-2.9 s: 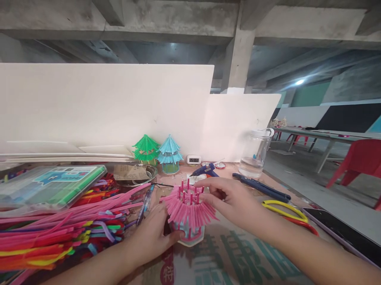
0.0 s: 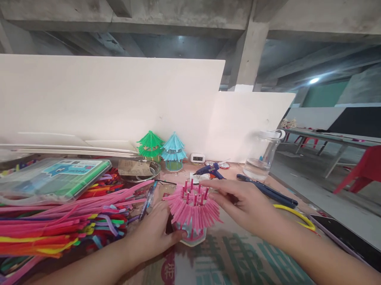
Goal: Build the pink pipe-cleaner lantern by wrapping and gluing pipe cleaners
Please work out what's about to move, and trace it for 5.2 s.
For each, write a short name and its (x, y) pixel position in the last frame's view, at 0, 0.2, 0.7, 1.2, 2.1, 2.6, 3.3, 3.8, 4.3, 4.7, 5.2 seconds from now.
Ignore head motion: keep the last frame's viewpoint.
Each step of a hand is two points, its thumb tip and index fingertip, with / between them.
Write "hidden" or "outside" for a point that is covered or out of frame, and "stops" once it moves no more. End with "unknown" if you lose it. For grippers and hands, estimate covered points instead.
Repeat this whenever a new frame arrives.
pink pipe-cleaner lantern: (193, 212) (193, 211) (193, 208) (191, 202) (192, 205) (192, 203) (204, 193) (198, 195) (198, 195) (193, 205) (192, 206)
left hand: (182, 230)/(178, 220) (183, 230)/(178, 218) (181, 228)/(180, 216) (177, 225)/(183, 208) (181, 230)/(182, 211) (179, 231)/(181, 215) (191, 194)/(200, 178) (190, 206)/(194, 177) (190, 208)/(197, 181) (135, 167)/(140, 170) (133, 184)/(134, 190)
right hand: (213, 192)/(196, 184) (215, 188)/(202, 182) (219, 181)/(208, 178) (212, 183)/(214, 200) (209, 182)/(210, 195) (209, 185)/(209, 196) (209, 186)/(208, 194) (205, 199)/(199, 194) (204, 203)/(196, 195) (206, 199)/(201, 196) (205, 203)/(200, 196)

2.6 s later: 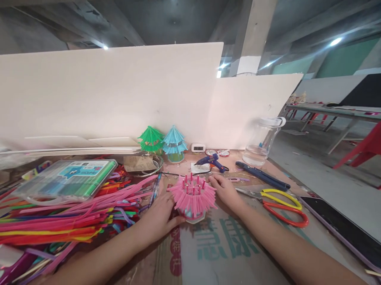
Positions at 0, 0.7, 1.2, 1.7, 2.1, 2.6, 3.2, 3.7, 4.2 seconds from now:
pink pipe-cleaner lantern: (192, 198) (201, 195) (196, 195) (196, 195) (193, 199) stops
single pink pipe cleaner: hidden hidden hidden hidden hidden hidden (146, 180) (136, 172) (194, 212)
left hand: (183, 218)/(184, 204) (191, 192)/(199, 176) (191, 201)/(193, 174) (190, 202)/(196, 178) (139, 170)/(144, 170) (139, 182)/(141, 186) (146, 173)/(146, 179) (135, 156)/(129, 158) (184, 201)/(181, 206)
right hand: (208, 177)/(208, 186) (208, 178)/(207, 185) (205, 190)/(199, 185) (204, 193)/(197, 186) (206, 189)/(201, 187) (205, 193)/(200, 187) (203, 195)/(197, 187) (210, 177)/(207, 180) (211, 205)/(201, 193)

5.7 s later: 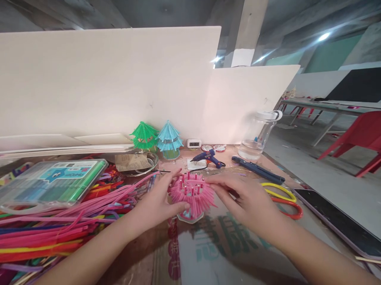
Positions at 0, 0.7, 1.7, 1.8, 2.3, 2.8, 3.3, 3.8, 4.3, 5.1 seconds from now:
single pink pipe cleaner: (193, 183) (192, 188) (192, 188) (192, 188) (192, 188) (195, 198) (194, 197) (191, 189) (191, 188) (188, 189)
left hand: (187, 202)/(181, 169) (178, 194)/(185, 180) (178, 194)/(191, 185) (180, 194)/(189, 183) (183, 193)/(190, 188) (174, 191)/(184, 184) (177, 195)/(190, 186) (175, 193)/(185, 181) (181, 193)/(188, 181) (179, 191)/(186, 190)
right hand: (216, 185)/(203, 183) (212, 186)/(202, 189) (210, 187)/(199, 189) (211, 187)/(200, 190) (212, 185)/(200, 188) (208, 197)/(188, 192) (207, 196)/(192, 192) (211, 188)/(194, 182) (214, 183)/(204, 186) (200, 190)/(188, 192)

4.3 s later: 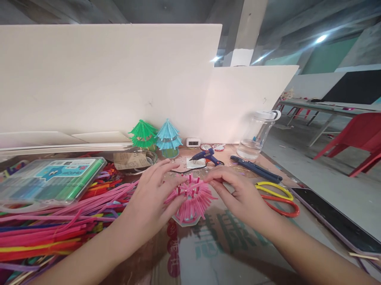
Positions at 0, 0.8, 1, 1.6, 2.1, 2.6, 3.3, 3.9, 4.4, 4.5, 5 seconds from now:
left hand: (181, 191)/(188, 179) (179, 189)/(186, 188) (183, 191)/(188, 182) (185, 192)/(191, 187) stops
right hand: (214, 181)/(204, 184) (200, 188)/(188, 190) (204, 183)/(196, 186) (204, 188)/(190, 190) (204, 186)/(193, 187) (203, 188)/(191, 190) (202, 188)/(191, 189) (202, 189)/(189, 191) (203, 189)/(189, 189) (203, 189)/(189, 190) (205, 191)/(186, 189)

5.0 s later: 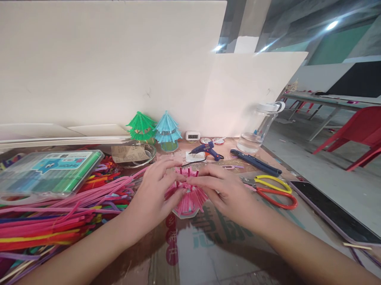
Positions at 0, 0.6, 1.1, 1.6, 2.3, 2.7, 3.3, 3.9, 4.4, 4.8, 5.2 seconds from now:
left hand: (180, 186)/(188, 179) (180, 185)/(187, 180) (180, 186)/(188, 180) (180, 186)/(188, 181) (181, 185)/(186, 181) (178, 186)/(185, 182) (182, 179)/(193, 178) (177, 176)/(185, 176) (183, 186)/(191, 177) stops
right hand: (203, 184)/(183, 182) (199, 182)/(192, 183) (199, 181)/(191, 184) (199, 181)/(191, 185) (195, 182)/(190, 184) (196, 183)/(190, 185) (199, 183)/(195, 186) (199, 177)/(194, 181) (202, 179)/(192, 182) (204, 180)/(192, 184) (203, 180)/(192, 186)

